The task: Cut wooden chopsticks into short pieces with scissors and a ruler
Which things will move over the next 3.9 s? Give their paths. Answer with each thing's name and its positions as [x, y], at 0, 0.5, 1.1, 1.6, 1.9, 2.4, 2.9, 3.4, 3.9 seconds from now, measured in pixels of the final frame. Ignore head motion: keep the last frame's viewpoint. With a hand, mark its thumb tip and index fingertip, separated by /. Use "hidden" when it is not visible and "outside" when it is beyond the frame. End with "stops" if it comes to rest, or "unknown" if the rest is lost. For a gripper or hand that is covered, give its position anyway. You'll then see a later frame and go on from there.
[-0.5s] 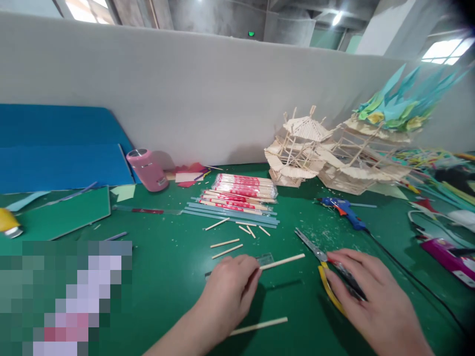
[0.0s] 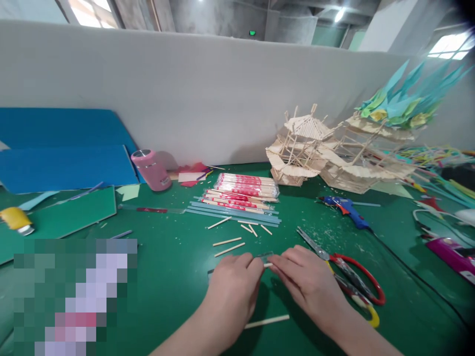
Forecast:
wooden chopstick: [267, 265] [265, 261] [262, 259] [262, 251] [261, 243] [256, 237] [262, 257] [267, 254] [271, 245]
left hand: [251, 273]/[257, 282] [250, 268]/[255, 279] [250, 265]/[253, 277] [252, 257]/[255, 268] [253, 250]/[256, 260] [258, 237]/[260, 250] [269, 238]/[270, 237] [271, 240]/[275, 235] [275, 246]/[280, 256]
right hand: [277, 269]/[267, 265] [272, 264]/[269, 268] [268, 263]/[263, 264] [268, 255]/[263, 254] [270, 251]/[262, 248] [286, 239]/[275, 239] [268, 240]/[262, 250] [269, 234]/[265, 243] [273, 227]/[271, 238]

